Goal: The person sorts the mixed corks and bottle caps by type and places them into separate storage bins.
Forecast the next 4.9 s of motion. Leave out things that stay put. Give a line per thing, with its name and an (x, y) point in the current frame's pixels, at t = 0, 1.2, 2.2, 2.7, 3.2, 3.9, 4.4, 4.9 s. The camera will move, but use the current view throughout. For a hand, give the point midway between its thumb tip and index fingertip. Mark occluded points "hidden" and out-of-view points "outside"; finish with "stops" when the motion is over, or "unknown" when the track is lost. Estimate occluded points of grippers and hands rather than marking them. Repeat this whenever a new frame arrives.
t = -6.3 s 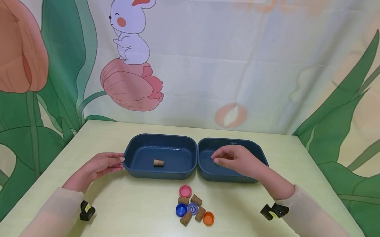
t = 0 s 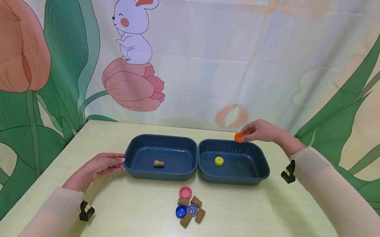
orange bottle cap: (239, 138) (232, 149) (228, 157) (228, 159) stops
right hand: (232, 135) (225, 145) (222, 152) (222, 153) (221, 154) (227, 142) (234, 138) (233, 150)

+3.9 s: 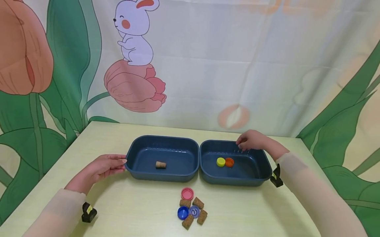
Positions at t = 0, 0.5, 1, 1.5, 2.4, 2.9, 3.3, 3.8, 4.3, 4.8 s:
brown cork: (202, 217) (202, 217) (202, 217) (202, 217) (202, 217) (202, 217) (202, 217) (203, 217) (207, 203) (209, 176)
right hand: (229, 142) (236, 138) (234, 150) (220, 176) (200, 200) (200, 202) (199, 202) (201, 203) (206, 193) (208, 170)

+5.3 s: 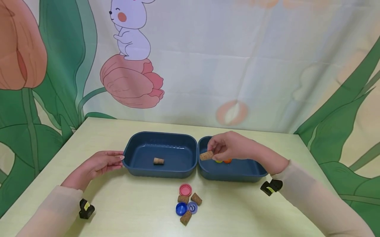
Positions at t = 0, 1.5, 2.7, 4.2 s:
brown cork: (206, 155) (188, 132) (170, 138) (169, 149)
right hand: (206, 152) (189, 131) (171, 135) (170, 146)

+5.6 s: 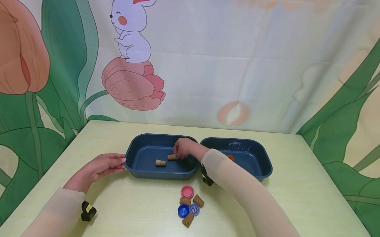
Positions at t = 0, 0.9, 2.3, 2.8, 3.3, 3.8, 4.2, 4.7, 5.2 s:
right hand: (174, 152) (174, 145) (202, 173) (201, 187) (197, 189) (196, 191) stops

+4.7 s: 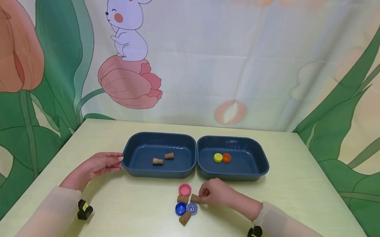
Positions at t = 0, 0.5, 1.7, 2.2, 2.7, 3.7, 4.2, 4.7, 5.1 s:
brown cork: (197, 199) (194, 198) (206, 156) (207, 143) (201, 128) (179, 121) (172, 128) (167, 134) (164, 139)
right hand: (195, 191) (195, 192) (206, 155) (206, 143) (202, 130) (181, 121) (175, 126) (168, 131) (166, 135)

